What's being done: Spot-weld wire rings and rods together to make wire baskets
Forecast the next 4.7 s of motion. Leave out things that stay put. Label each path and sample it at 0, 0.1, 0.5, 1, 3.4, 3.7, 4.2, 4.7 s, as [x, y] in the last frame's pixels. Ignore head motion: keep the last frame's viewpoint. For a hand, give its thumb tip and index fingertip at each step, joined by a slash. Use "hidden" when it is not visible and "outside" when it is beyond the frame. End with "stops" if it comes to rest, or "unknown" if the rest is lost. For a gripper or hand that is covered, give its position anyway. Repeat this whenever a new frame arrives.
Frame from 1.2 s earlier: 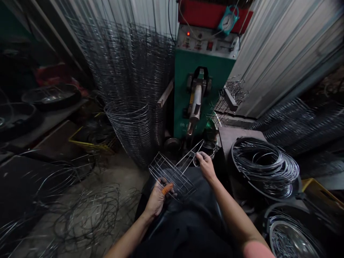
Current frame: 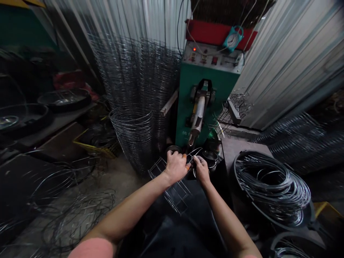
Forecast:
wire basket with handle: [171, 182] [172, 179] [172, 171] [173, 171] hidden hidden [173, 185] [170, 182]
left hand: [191, 163]/[186, 158] [191, 161]/[186, 157] [192, 153]/[187, 153] [192, 151]/[187, 152] unknown
right hand: [194, 156]/[193, 162] [194, 154]/[193, 159] [194, 148]/[194, 153] [195, 156]/[193, 158] unknown

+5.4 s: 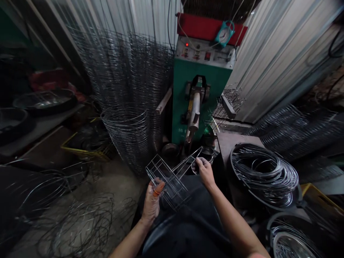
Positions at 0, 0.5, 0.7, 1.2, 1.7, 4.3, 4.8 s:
wire basket with handle: [169, 180] [173, 172] [174, 170] [173, 167] [172, 163] hidden hidden
round wire basket frame: [125, 126] [125, 126] [125, 126] [125, 126] [125, 126] [125, 126] [108, 100]
left hand: [162, 184]/[158, 181] [165, 174]/[162, 172] [165, 170]/[163, 170] [165, 165]/[162, 165] [170, 168]/[163, 167] [139, 126]/[132, 115] [77, 103]/[78, 107]
right hand: [196, 158]/[195, 164] [196, 149]/[194, 155] [194, 146]/[193, 152] [192, 142]/[192, 147] [192, 172]/[189, 174] unknown

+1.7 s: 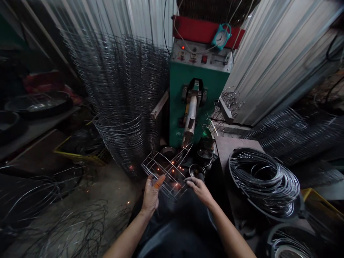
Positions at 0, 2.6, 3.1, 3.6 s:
round wire basket frame: [119, 128] [119, 128] [97, 106] [167, 177]
left hand: [163, 178]/[156, 176] [130, 132]/[124, 121] [58, 110]/[60, 115] [132, 154]/[134, 157]

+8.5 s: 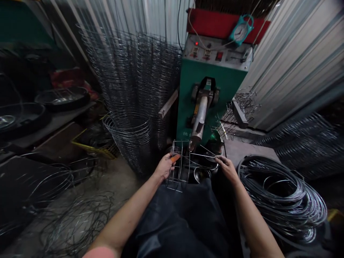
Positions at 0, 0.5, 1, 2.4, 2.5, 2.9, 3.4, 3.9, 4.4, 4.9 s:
round wire basket frame: [178, 166] [180, 166] [179, 165] [180, 161] [180, 160] [179, 159] stops
left hand: [182, 156]/[178, 155] [183, 155]/[179, 154] [183, 154]/[178, 153] [183, 151]/[179, 151] [183, 151]/[179, 151] [182, 150]/[178, 149] [183, 148]/[179, 148] stops
right hand: [215, 159]/[213, 159] [216, 158]/[214, 159] [216, 159]/[214, 159] [212, 163]/[209, 162] [211, 160]/[208, 160] [209, 158]/[207, 158] [209, 156]/[206, 156] [208, 153]/[206, 153] [208, 153]/[207, 154] [207, 156]/[205, 156]

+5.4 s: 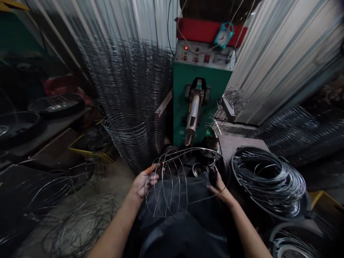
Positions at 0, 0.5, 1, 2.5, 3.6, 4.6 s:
round wire basket frame: [168, 186] [181, 207] [178, 178] [180, 160] [180, 157] [179, 153]
U-shaped wire handle: [200, 150] [224, 154] [205, 159] [197, 146] [200, 143] [196, 142]
left hand: [156, 167]/[159, 166] [166, 177]/[174, 181] [181, 192]/[169, 175] [181, 152]/[175, 150] [181, 146]/[175, 146] [180, 144]/[173, 142]
right hand: [210, 184]/[216, 166] [202, 218]/[196, 212] [194, 185]/[190, 183] [192, 147]/[193, 148] [201, 150]/[204, 151] [192, 143]/[196, 145]

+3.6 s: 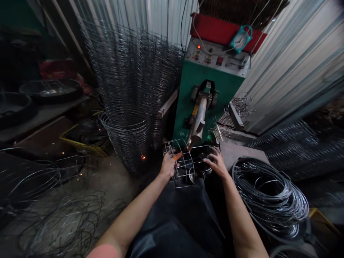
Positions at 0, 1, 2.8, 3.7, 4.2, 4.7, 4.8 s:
round wire basket frame: [180, 164] [179, 160] [175, 248] [175, 231] [175, 224] [175, 223] [178, 224]
U-shaped wire handle: [203, 151] [198, 150] [197, 145] [188, 155] [187, 151] stops
left hand: [183, 153]/[175, 151] [181, 150]/[174, 147] [182, 151]/[185, 143] [180, 156]/[183, 153] [177, 154]/[183, 150] stops
right hand: [203, 159]/[206, 160] [193, 150]/[198, 152] [219, 159]/[214, 153] [198, 161]/[195, 158] [198, 157]/[194, 154] stops

